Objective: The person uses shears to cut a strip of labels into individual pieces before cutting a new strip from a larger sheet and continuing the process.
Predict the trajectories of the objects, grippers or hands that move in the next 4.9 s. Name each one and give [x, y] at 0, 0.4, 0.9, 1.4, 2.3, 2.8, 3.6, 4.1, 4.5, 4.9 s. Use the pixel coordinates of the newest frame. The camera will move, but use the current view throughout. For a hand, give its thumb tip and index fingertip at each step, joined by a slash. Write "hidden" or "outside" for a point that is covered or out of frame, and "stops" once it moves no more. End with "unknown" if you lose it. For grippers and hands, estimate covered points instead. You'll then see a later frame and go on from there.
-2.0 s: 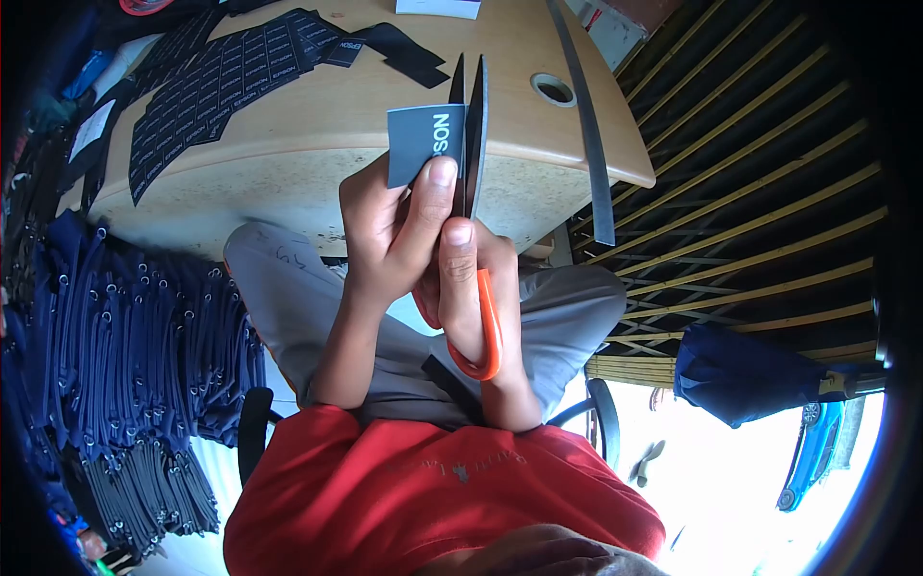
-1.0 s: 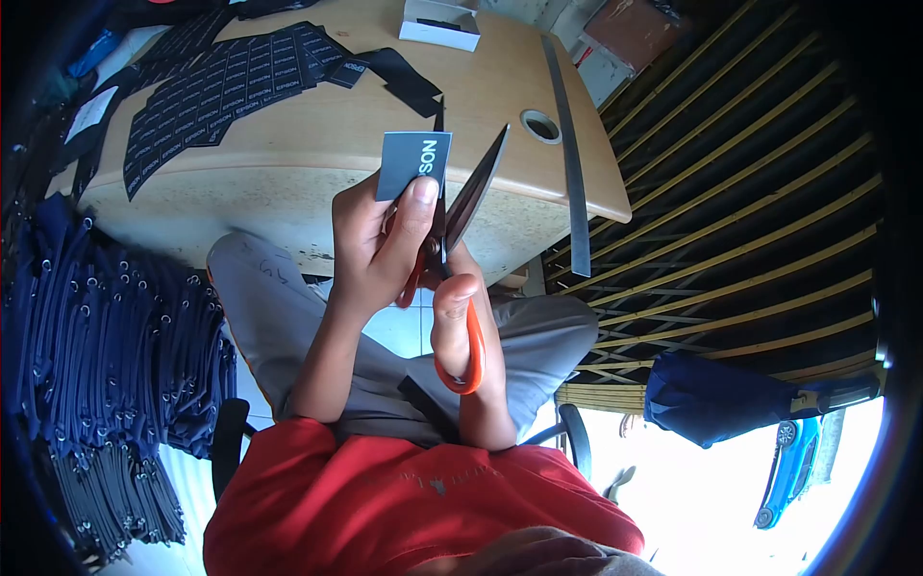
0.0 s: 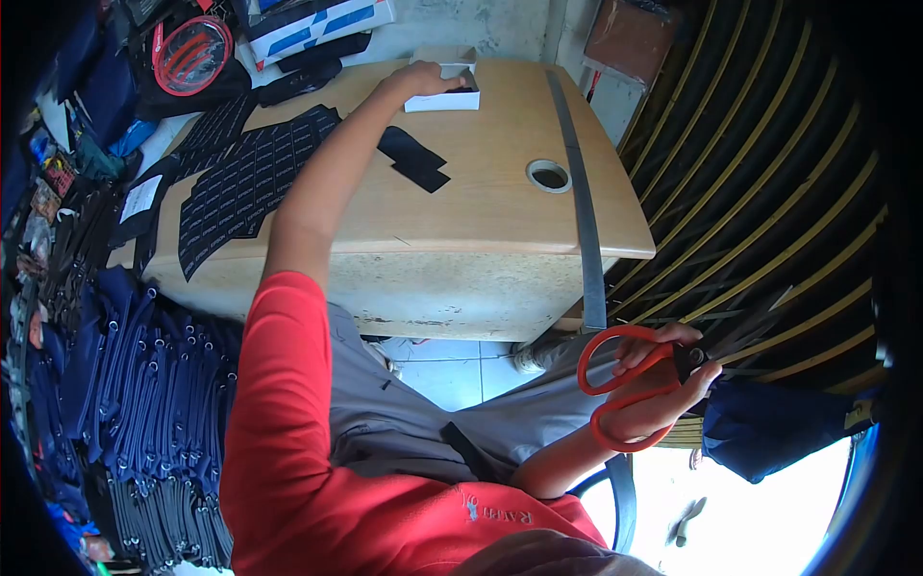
orange-handled shears: [687, 360] [665, 330] [661, 337] [552, 326] [565, 308] [479, 316] [426, 333] [433, 336] [441, 335] [445, 336]
short black EPSON label strip: [421, 174] [425, 175] [419, 229] [474, 233] [505, 275] [430, 246] [418, 258] [423, 262] [441, 265] [445, 265]
left hand: [458, 89]/[430, 85] [413, 174]/[414, 155] [411, 260]/[415, 234] [468, 245]/[457, 251] [501, 296]/[511, 280] [421, 261]/[441, 276] [394, 266]/[409, 283] [406, 279]/[415, 288] [425, 291]/[422, 290] [431, 293]/[428, 292]
right hand: [724, 376]/[660, 336] [698, 333]/[637, 311] [688, 331]/[632, 316] [529, 310]/[520, 305] [538, 305]/[530, 314] [450, 327]/[456, 314] [389, 341]/[419, 335] [394, 346]/[427, 342] [401, 343]/[434, 340] [406, 341]/[438, 340]

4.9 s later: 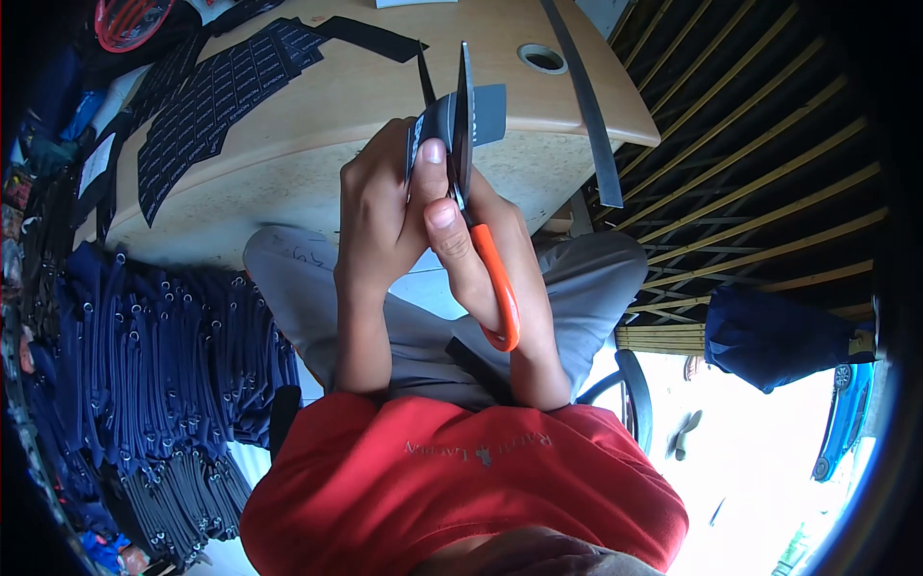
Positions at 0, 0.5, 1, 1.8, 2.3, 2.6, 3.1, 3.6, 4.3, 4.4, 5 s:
orange-handled shears: [460, 203] [462, 204] [454, 201] [442, 199] [438, 198] [439, 200] [439, 199] [441, 198] [406, 209] [408, 207] [402, 194]
short black EPSON label strip: [453, 120] [454, 119] [441, 119] [422, 120] [416, 121] [418, 122] [411, 122] [397, 129] [369, 139] stops
left hand: [442, 147]/[433, 157] [444, 147]/[428, 162] [430, 142]/[429, 164] [406, 141]/[417, 173] [399, 141]/[411, 177] [401, 143]/[416, 181] [402, 146]/[414, 184] [402, 144]/[410, 188] [292, 130]/[364, 60] [298, 125]/[376, 65] [309, 113]/[375, 65]
right hand: [416, 207]/[448, 215] [415, 210]/[445, 215] [417, 207]/[437, 222] [409, 207]/[421, 224] [407, 208]/[418, 224] [407, 207]/[418, 222] [409, 204]/[420, 225] [411, 204]/[426, 233] [378, 215]/[392, 234] [379, 211]/[393, 232] [381, 192]/[390, 222]

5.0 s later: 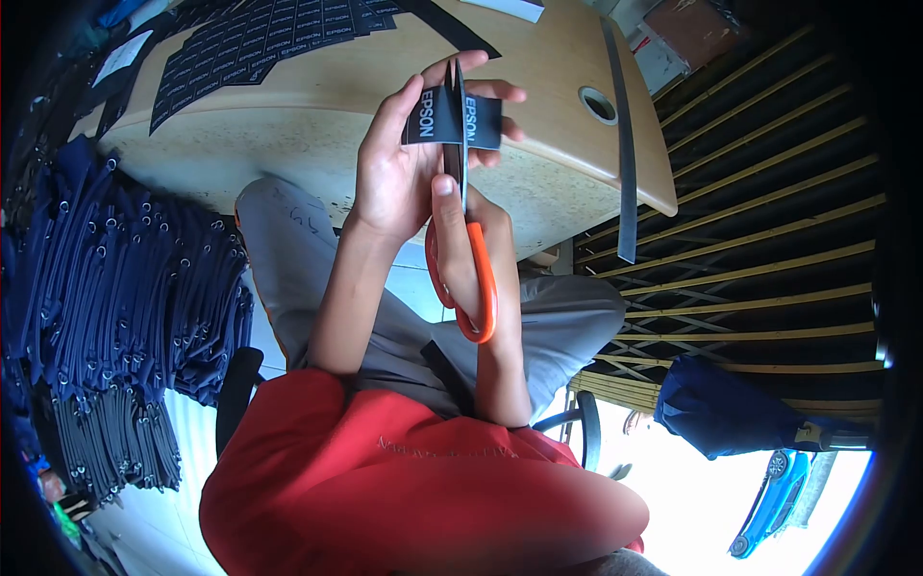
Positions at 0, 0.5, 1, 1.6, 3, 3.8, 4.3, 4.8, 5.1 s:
orange-handled shears: [456, 190] [467, 182] [535, 225] [554, 209] [581, 225] [607, 219] [561, 208] [600, 223] [595, 221]
single black EPSON label: hidden [478, 113] [452, 136] [532, 168] [525, 203] [525, 212] [500, 193] [539, 180] [546, 169]
single black EPSON label: hidden [432, 112] [420, 113] [498, 130] [449, 59] stops
left hand: [405, 75]/[482, 57] [424, 82]/[483, 65] [412, 83]/[474, 51] [484, 86]/[535, 70] [490, 188]/[508, 240] [513, 202]/[490, 197] [501, 175]/[493, 163] [537, 206]/[536, 189] [537, 200]/[541, 199]
right hand: [440, 181]/[430, 213] [452, 172]/[446, 211] [514, 204]/[501, 221] [531, 196]/[536, 206] [543, 230]/[532, 231] [567, 209]/[561, 197] [521, 209]/[519, 204] [565, 209]/[556, 203] [559, 210]/[553, 204]

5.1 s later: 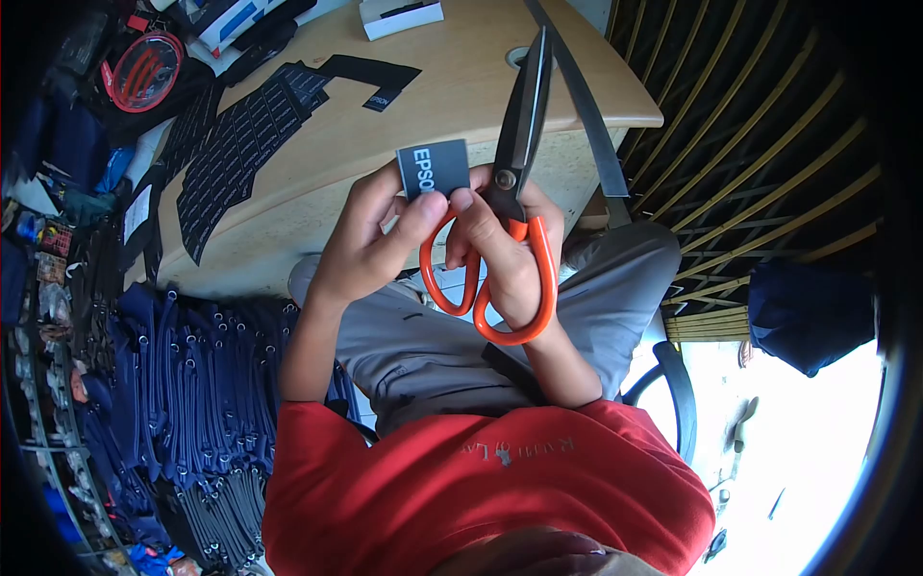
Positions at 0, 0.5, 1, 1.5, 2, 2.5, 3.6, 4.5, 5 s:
orange-handled shears: [505, 187] [509, 189] [450, 221] [415, 232] [415, 227] [408, 230] [402, 233] [437, 225] [479, 355]
single black EPSON label: [434, 170] [436, 182] [325, 135] [345, 162] [342, 170] [337, 173] [321, 178] [319, 179] [365, 6]
left hand: [439, 200]/[454, 194] [448, 199]/[457, 194] [343, 136]/[357, 142] [357, 167]/[366, 170] [357, 174]/[362, 175] [353, 181]/[356, 176] [339, 183]/[349, 187] [335, 180]/[343, 196] [381, 15]/[366, 29]
right hand: [458, 198]/[456, 195] [465, 199]/[463, 199] [395, 235]/[419, 222] [386, 242]/[409, 254] [394, 229]/[408, 255] [396, 226]/[409, 265] [387, 234]/[408, 273] [427, 213]/[428, 253] [456, 357]/[471, 345]

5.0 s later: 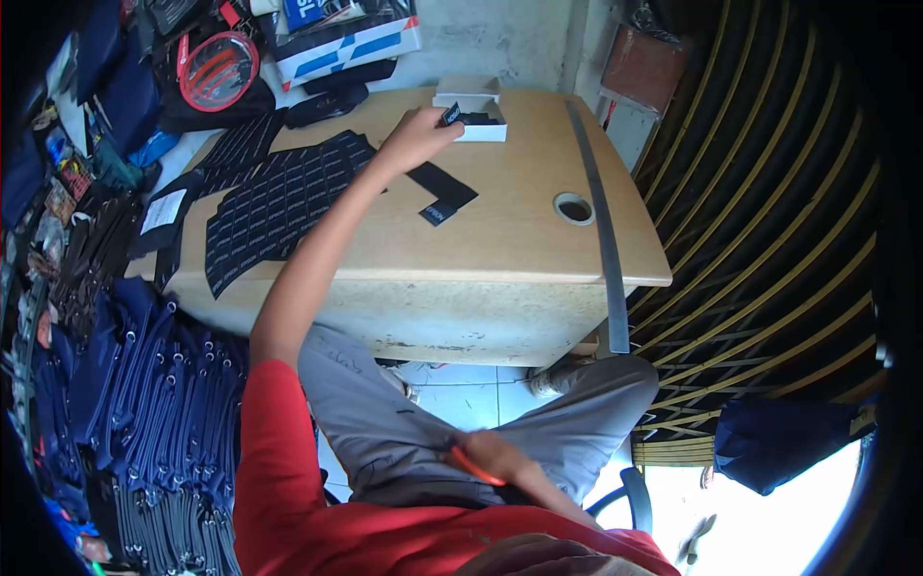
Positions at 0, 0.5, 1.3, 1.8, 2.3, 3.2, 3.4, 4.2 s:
orange-handled shears: [464, 459] [466, 453] [488, 409] [518, 422] [605, 336] [609, 332] [600, 327] [592, 331]
single black EPSON label: [450, 115] [490, 112] hidden hidden hidden hidden hidden hidden
single black EPSON label: [437, 212] [437, 212] [440, 221] [431, 265] [418, 241] [537, 315] [533, 310] [502, 308]
left hand: [461, 131]/[443, 137] [494, 111]/[471, 109] [439, 274]/[432, 224] [424, 282]/[425, 270] [407, 263]/[408, 259] [500, 357]/[533, 309] [537, 325]/[533, 316] [509, 337]/[515, 323]
right hand: [444, 458]/[458, 449] [462, 460]/[463, 439] [484, 420]/[482, 408] [504, 432]/[499, 421] [555, 354]/[588, 291] [551, 337]/[594, 306] [549, 335]/[588, 303] [529, 349]/[570, 308]

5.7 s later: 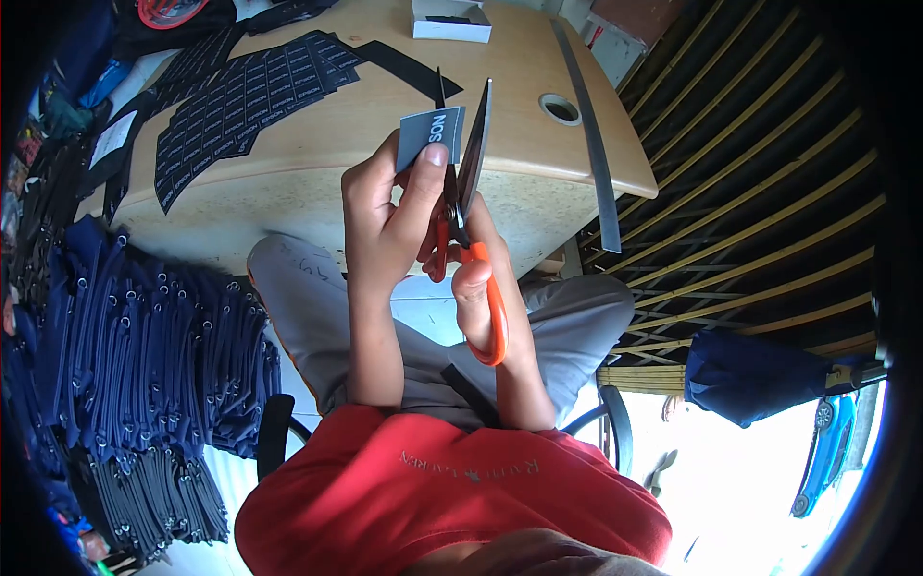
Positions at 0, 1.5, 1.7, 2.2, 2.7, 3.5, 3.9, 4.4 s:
orange-handled shears: [457, 223] [481, 230] [480, 231] [478, 230] [476, 229] [469, 235] [479, 228] [453, 239]
single black EPSON label: [430, 138] [451, 147] [455, 147] [454, 148] [452, 148] [430, 146] [420, 144] [415, 140]
left hand: [435, 148]/[440, 161] [461, 156]/[465, 179] [461, 156]/[465, 177] [464, 154]/[467, 175] [460, 156]/[464, 175] [450, 158]/[450, 172] [434, 153]/[438, 171] [424, 148]/[430, 165]
right hand: [478, 276]/[434, 216] [492, 280]/[453, 225] [500, 268]/[452, 226] [518, 258]/[454, 234] [538, 297]/[453, 235] [514, 252]/[451, 251] [530, 280]/[460, 246] [496, 296]/[435, 249]

